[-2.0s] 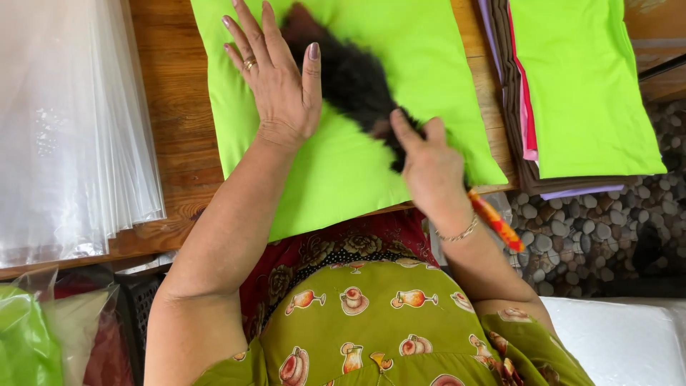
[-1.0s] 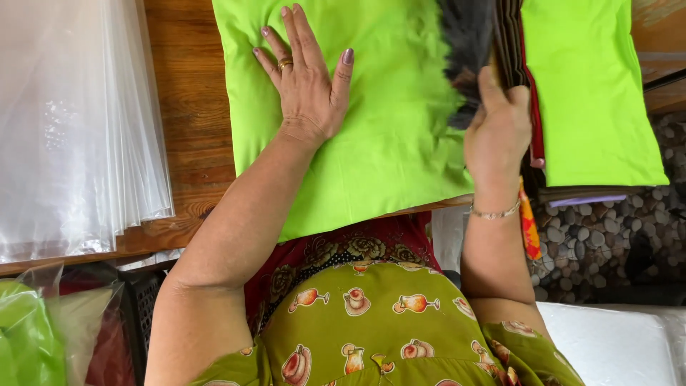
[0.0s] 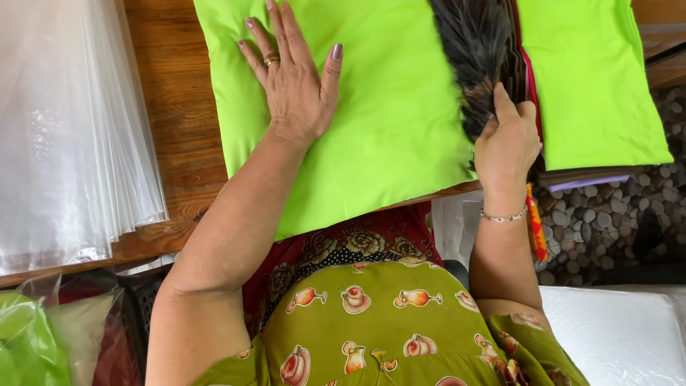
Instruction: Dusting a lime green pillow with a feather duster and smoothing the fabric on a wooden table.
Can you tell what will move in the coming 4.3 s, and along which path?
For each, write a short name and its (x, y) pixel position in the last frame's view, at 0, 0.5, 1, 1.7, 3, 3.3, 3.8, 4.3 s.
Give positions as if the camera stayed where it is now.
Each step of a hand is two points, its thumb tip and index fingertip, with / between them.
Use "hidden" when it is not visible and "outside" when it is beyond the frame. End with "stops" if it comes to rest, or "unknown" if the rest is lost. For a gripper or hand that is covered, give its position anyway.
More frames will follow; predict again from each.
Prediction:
lime green pillow: (349, 88) (350, 88) (348, 89) (360, 86) (372, 91) (355, 85) (361, 91) (358, 95)
black feather duster with orange handle: (491, 96) (481, 78) (409, 90) (339, 114) (486, 92) (358, 120) (470, 97) (458, 90)
left hand: (336, 47)/(281, 5) (329, 49)/outside (331, 44)/(279, 2) (287, 43)/(253, 1) (272, 31)/outside (284, 84)/(279, 70) (328, 61)/(292, 13) (329, 63)/(295, 15)
right hand: (500, 123)/(503, 85) (493, 91)/(499, 56) (420, 128)/(444, 89) (362, 164)/(356, 118) (483, 145)/(496, 112) (387, 174)/(381, 136) (468, 149)/(478, 110) (476, 141)/(477, 112)

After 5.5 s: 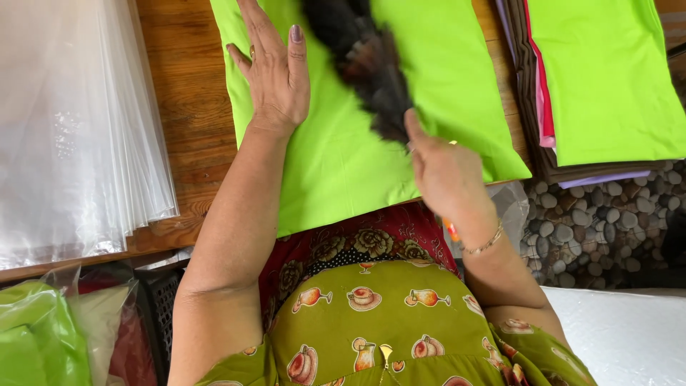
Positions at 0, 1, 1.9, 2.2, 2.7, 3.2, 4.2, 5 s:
lime green pillow: (362, 88) (365, 88) (368, 88) (366, 85) (368, 85) (368, 81) (344, 88) (346, 105)
black feather duster with orange handle: (386, 99) (376, 94) (352, 118) (453, 73) (457, 77) (468, 64) (510, 65) (510, 65)
left hand: (294, 29)/outside (291, 26)/outside (318, 36)/(265, 5) (324, 38)/(276, 2) (322, 35)/outside (324, 38)/(259, 3) (352, 86)/(326, 41) (341, 27)/outside
right hand: (416, 149)/(406, 112) (411, 142)/(399, 102) (370, 181)/(363, 138) (453, 121)/(467, 92) (467, 127)/(476, 98) (479, 116)/(486, 89) (381, 158)/(385, 109) (397, 19)/outside

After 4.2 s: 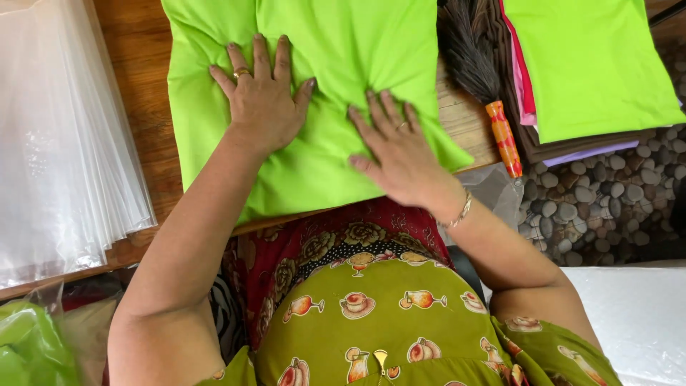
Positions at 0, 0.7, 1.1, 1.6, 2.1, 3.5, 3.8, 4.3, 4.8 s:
lime green pillow: (307, 86) (314, 103) (331, 109) (318, 90) (327, 73) (297, 75) (302, 74) (299, 101) (304, 99)
left hand: (316, 83)/(286, 39) (298, 24)/outside (323, 40)/(293, 5) (306, 78)/(260, 33) (303, 79)/(258, 21) (307, 103)/(260, 54) (313, 108)/(268, 48) (344, 112)/(304, 63) (333, 112)/(309, 65)
right hand: (349, 154)/(352, 104) (356, 11)/outside (342, 43)/outside (341, 109)/(357, 48) (360, 97)/(370, 48) (358, 112)/(364, 65) (354, 132)/(365, 81) (349, 72)/(347, 34) (345, 72)/(349, 39)

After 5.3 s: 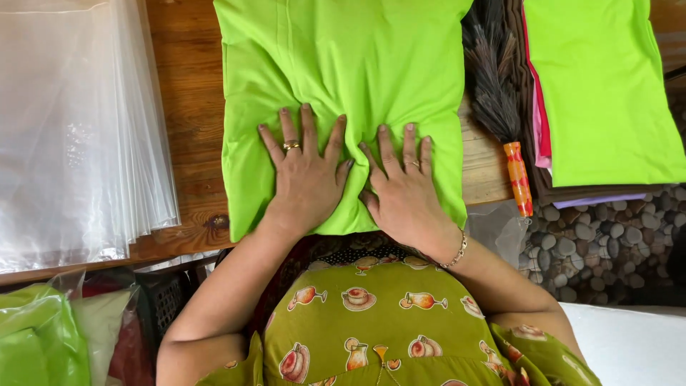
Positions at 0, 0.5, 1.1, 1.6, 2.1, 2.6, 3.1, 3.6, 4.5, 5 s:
lime green pillow: (343, 107) (353, 97) (345, 105) (315, 122) (343, 133) (343, 110) (340, 119) (345, 121) (353, 117) (351, 119)
left hand: (349, 163)/(337, 117) (343, 154)/(316, 105) (296, 154)/(295, 126) (300, 149)/(257, 88) (340, 177)/(321, 137) (322, 143)/(284, 97) (313, 91)/(287, 51) (314, 84)/(284, 43) (322, 85)/(284, 50) (294, 63)/(250, 25)
right hand: (364, 196)/(365, 150) (389, 173)/(395, 126) (407, 202)/(389, 174) (378, 193)/(383, 162) (384, 166)/(382, 132) (411, 136)/(417, 100) (374, 125)/(360, 91) (374, 112)/(374, 77) (343, 103)/(336, 68) (335, 65)/(326, 40)

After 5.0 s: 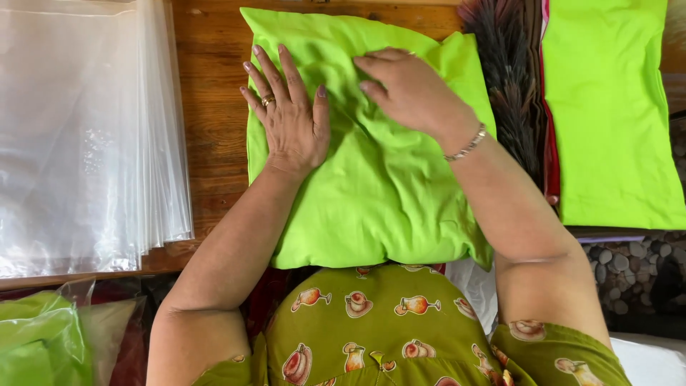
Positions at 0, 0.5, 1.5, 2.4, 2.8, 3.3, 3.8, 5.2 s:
lime green pillow: (370, 145) (362, 140) (369, 136) (375, 123) (383, 112) (371, 121) (361, 129) (340, 159)
left hand: (319, 88)/(278, 48) (318, 92)/(287, 53) (329, 96)/(306, 101) (331, 207)/(319, 196) (364, 206)/(358, 197) (333, 207)/(321, 200) (414, 141)/(400, 93) (393, 131)/(378, 76)
right hand: (359, 92)/(351, 66) (324, 113)/(317, 67) (356, 206)/(362, 157) (455, 197)/(451, 191) (426, 203)/(425, 190) (452, 197)/(449, 202) (436, 153)/(439, 127) (400, 172)/(407, 131)

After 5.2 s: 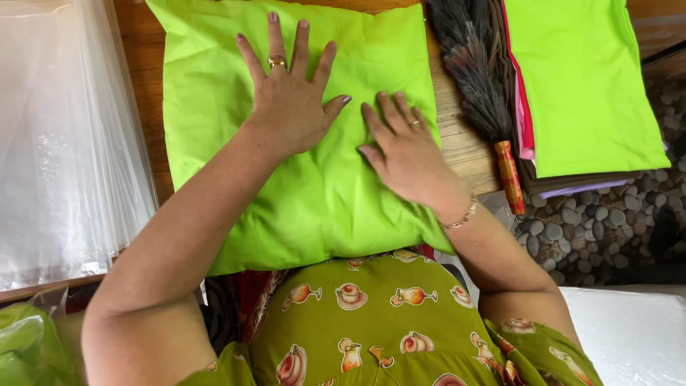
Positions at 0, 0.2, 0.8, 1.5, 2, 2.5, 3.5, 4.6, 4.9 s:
lime green pillow: (302, 137) (300, 132) (301, 133) (303, 130) (304, 130) (295, 127) (296, 126) (312, 119) (328, 122)
left hand: (351, 101)/(331, 47) (346, 96)/(327, 49) (330, 75)/(284, 42) (307, 69)/(282, 32) (267, 57)/(268, 37) (281, 56)/(267, 57) (297, 62)/(266, 20) (307, 169)/(281, 141) (328, 179)/(325, 148)
right hand: (365, 143)/(368, 101) (356, 134)/(368, 88) (377, 115)/(392, 74) (335, 103)/(336, 70) (306, 140)/(289, 116) (357, 58)/(356, 44) (390, 46)/(395, 34) (359, 173)/(371, 138) (353, 180)/(348, 137)

